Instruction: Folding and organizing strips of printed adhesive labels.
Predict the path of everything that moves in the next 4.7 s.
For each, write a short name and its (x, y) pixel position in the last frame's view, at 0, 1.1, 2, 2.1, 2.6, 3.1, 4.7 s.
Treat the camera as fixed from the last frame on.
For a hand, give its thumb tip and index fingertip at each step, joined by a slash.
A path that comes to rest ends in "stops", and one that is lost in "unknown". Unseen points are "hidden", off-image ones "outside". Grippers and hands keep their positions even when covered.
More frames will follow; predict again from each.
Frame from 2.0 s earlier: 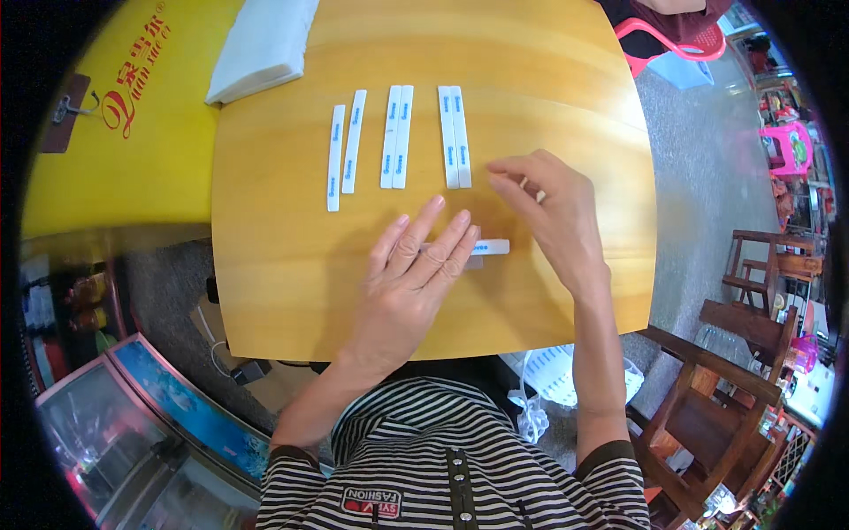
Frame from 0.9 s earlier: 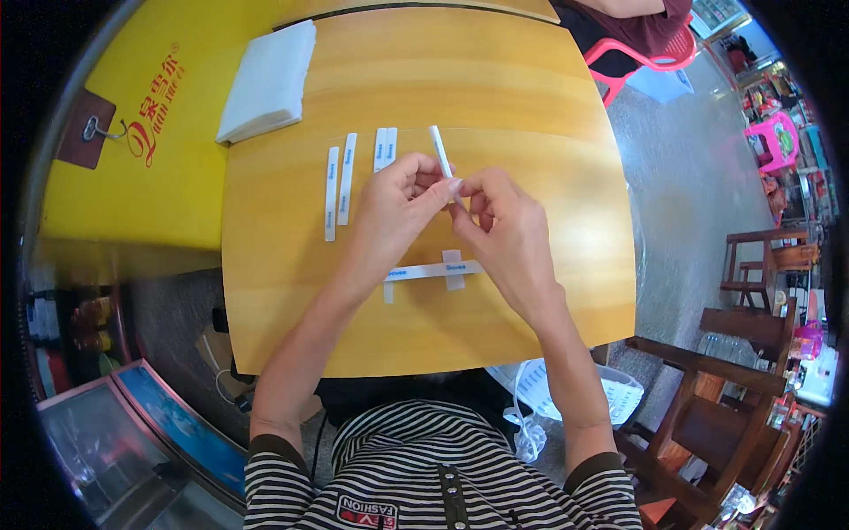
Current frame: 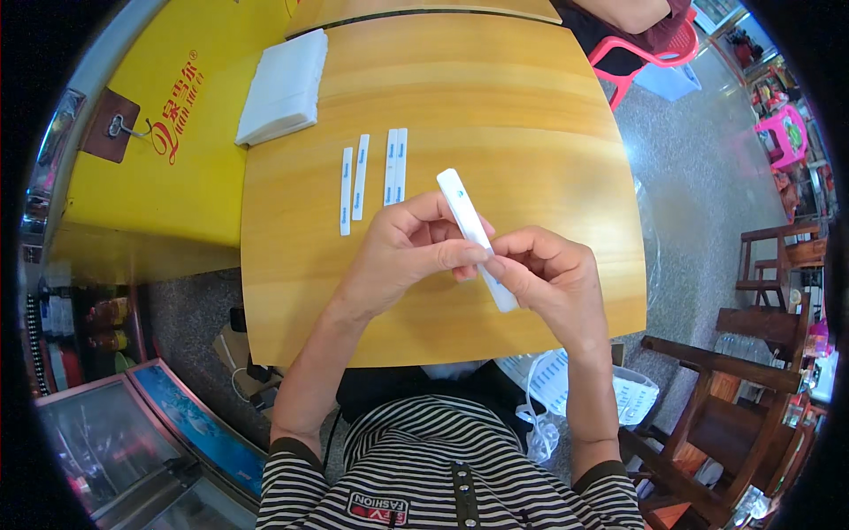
white Govee label strip: (476, 240) (485, 319) (435, 313) (429, 313) (433, 277) (433, 263) (434, 262)
left hand: (478, 242)/(483, 229) (503, 318)/(499, 314) (438, 305)/(440, 303) (434, 308)/(436, 306) (376, 299)/(387, 272) (391, 304)/(387, 263) (400, 279)/(397, 258)
right hand: (494, 258)/(491, 257) (559, 223)/(564, 223) (449, 329)/(448, 299) (445, 327)/(441, 300) (449, 287)/(442, 262) (450, 272)/(446, 251) (482, 268)/(480, 246)

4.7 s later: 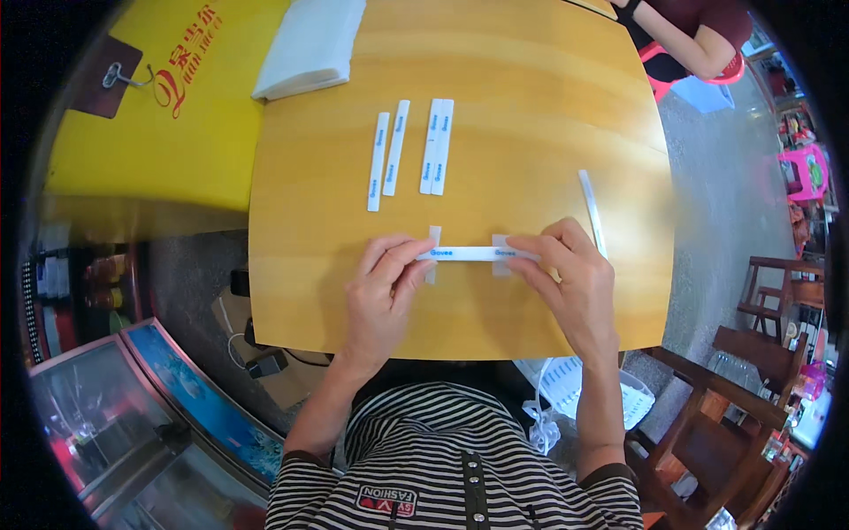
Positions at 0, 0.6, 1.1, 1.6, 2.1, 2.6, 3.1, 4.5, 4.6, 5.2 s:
white Govee label strip: (593, 215) (593, 215) (593, 215) (588, 212) (493, 300) (467, 296) (468, 252) (467, 251) (467, 252) (474, 252)
left hand: (428, 265)/(428, 242) (422, 262)/(424, 240) (414, 265)/(414, 230) (428, 287)/(432, 255) (478, 301)/(485, 296) (458, 303)/(459, 299) (430, 299)/(412, 245) (425, 297)/(418, 247) (422, 294)/(415, 245) (438, 261)/(439, 239)
right hand: (519, 265)/(521, 241) (520, 260)/(526, 245) (578, 237)/(594, 222) (590, 234)/(598, 228) (514, 324)/(520, 312) (480, 309)/(477, 290) (484, 262)/(482, 240) (481, 261)/(481, 243) (479, 261)/(481, 243) (502, 262)/(499, 237)

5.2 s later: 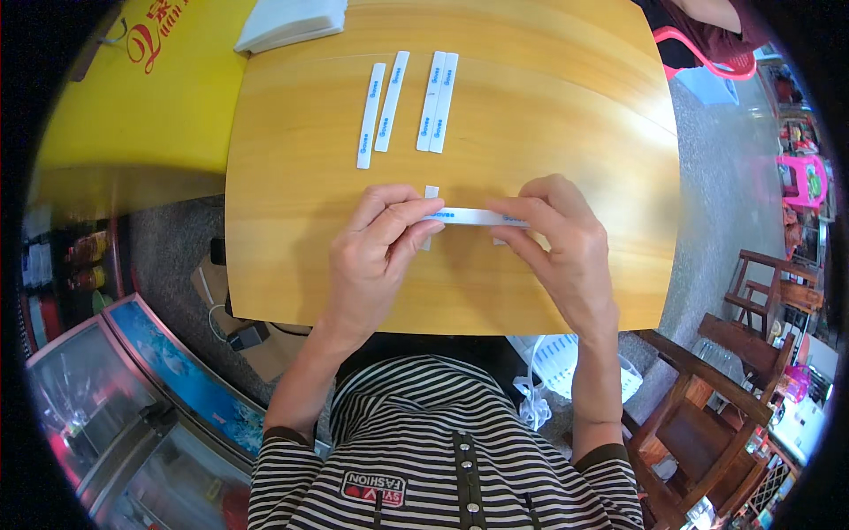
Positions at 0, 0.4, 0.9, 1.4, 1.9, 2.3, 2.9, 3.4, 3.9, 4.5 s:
white Govee label strip with dark mark: (430, 101) (430, 101) (430, 101) (430, 101) (448, 91) (437, 148) (392, 102) (433, 208) (478, 277) (468, 292)
white Govee label strip: (444, 102) (444, 102) (444, 102) (444, 102) (464, 95) (470, 136) (545, 114) stops
left hand: (434, 226)/(437, 201) (433, 222)/(435, 203) (432, 229)/(433, 203) (386, 202)/(393, 181) (420, 117)/(419, 87) (431, 120)/(426, 132) (367, 85)/(384, 100) (441, 167)/(440, 188) (457, 270)/(466, 270) (454, 291)/(444, 275)
right hand: (505, 230)/(503, 202) (524, 230)/(525, 204) (525, 226)/(527, 203) (444, 100)/(458, 55) (451, 95)/(463, 52) (459, 121)/(467, 116) (538, 108)/(550, 102) (466, 148)/(460, 121) (535, 251)/(546, 227) (476, 307)/(478, 283)

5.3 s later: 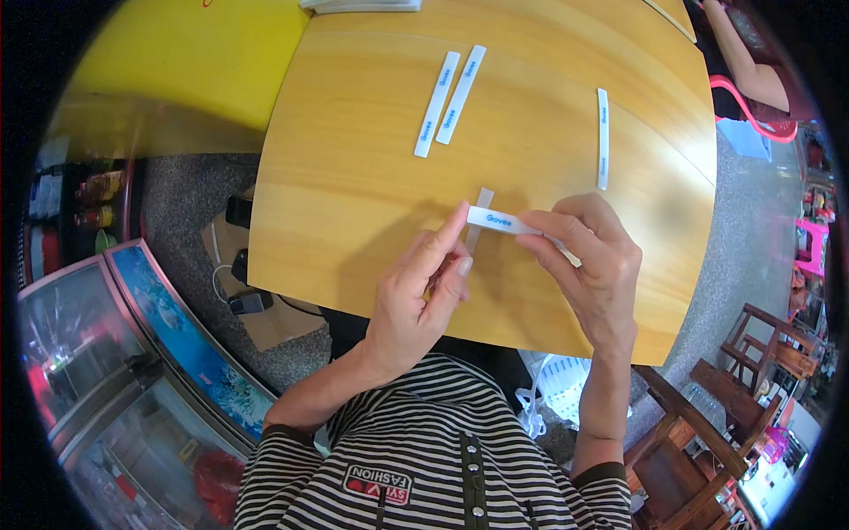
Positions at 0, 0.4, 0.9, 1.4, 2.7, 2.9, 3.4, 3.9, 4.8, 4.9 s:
white Govee label strip: (604, 138) (604, 138) (604, 138) (604, 138) (596, 131) (590, 136) (643, 141) (621, 232) (514, 295) (520, 282)
left hand: (465, 268)/(465, 205) (465, 265)/(466, 204) (489, 236)/(495, 197) (488, 231)/(493, 207) (475, 233)/(484, 191) (469, 229)/(478, 190) (524, 242)/(543, 209) (566, 277)/(607, 243) (481, 282)/(492, 278) (468, 278)/(482, 261)
right hand: (526, 241)/(536, 218) (526, 239)/(536, 219) (522, 239)/(536, 223) (550, 246)/(563, 229) (594, 156)/(609, 146) (594, 155)/(604, 152) (630, 151)/(628, 161) (603, 255)/(600, 254) (511, 311)/(525, 282) (517, 295)/(529, 268)

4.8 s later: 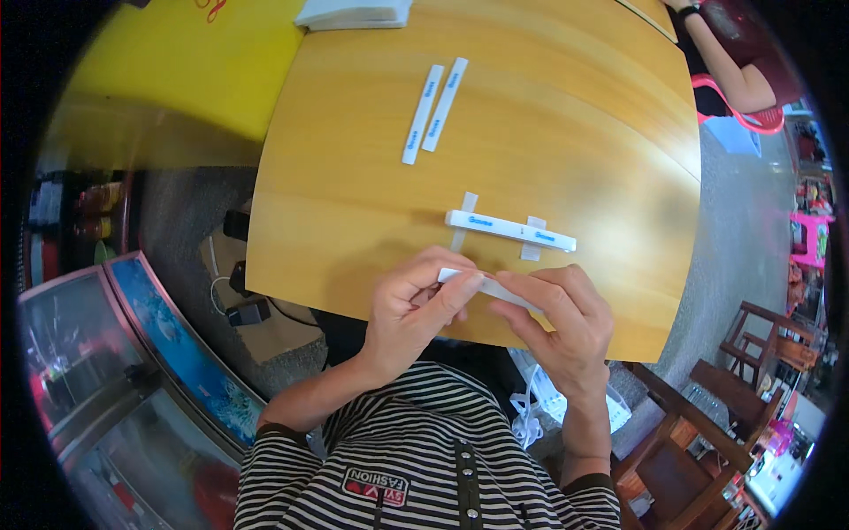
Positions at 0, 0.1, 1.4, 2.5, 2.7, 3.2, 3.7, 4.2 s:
white Govee label strip: (497, 290) (502, 277) (508, 228) stops
white Govee label strip: (444, 103) (444, 103) (444, 103) (444, 103) (444, 103) (499, 144) (518, 257) (523, 254)
left hand: (466, 281)/(477, 277) (453, 277)/(467, 261) (450, 238)/(447, 186) (459, 230)/(466, 198) (430, 156)/(428, 128) (466, 130)/(468, 118) (494, 255)/(499, 212) (441, 266)/(432, 208)
right hand: (496, 308)/(508, 278) (502, 293)/(511, 264) (510, 241)/(517, 218) (542, 252)/(549, 223) (559, 248)/(574, 213) (584, 228)/(586, 209) (514, 272)/(520, 239) (514, 268)/(518, 244)

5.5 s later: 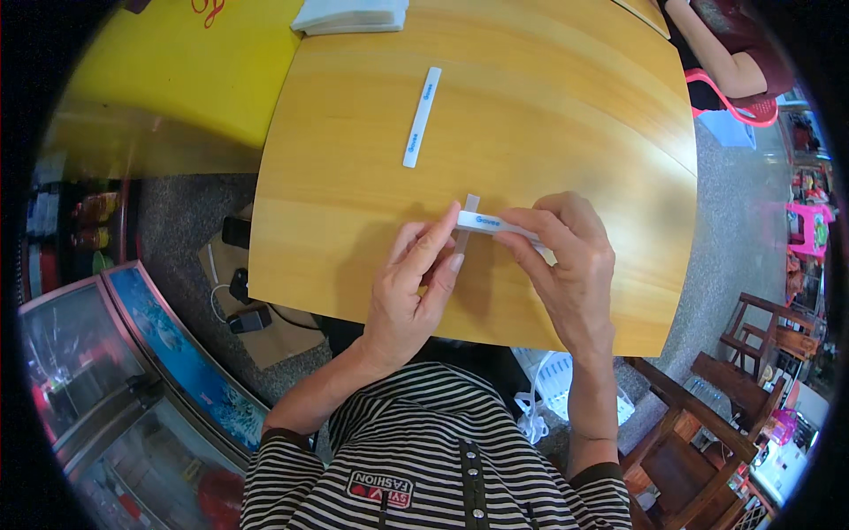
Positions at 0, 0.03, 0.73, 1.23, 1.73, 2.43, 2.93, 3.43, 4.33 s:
white Govee label strip: (422, 117) (422, 117) (422, 117) (422, 117) (422, 117) (422, 117) (441, 124) (497, 284) (528, 248)
left hand: (457, 260)/(459, 205) (457, 259)/(458, 205) (459, 230)/(464, 207) (457, 229)/(464, 207) (453, 228)/(460, 208) (432, 204)/(429, 180) (408, 143)/(398, 140) (472, 286)/(470, 275) (451, 271)/(448, 214)
right hand: (508, 241)/(517, 218) (507, 242)/(516, 219) (532, 248)/(539, 218) (550, 248)/(558, 222) (547, 252)/(552, 228) (525, 247)/(526, 216) (525, 241)/(535, 219) (512, 302)/(516, 274) (524, 262)/(528, 235)

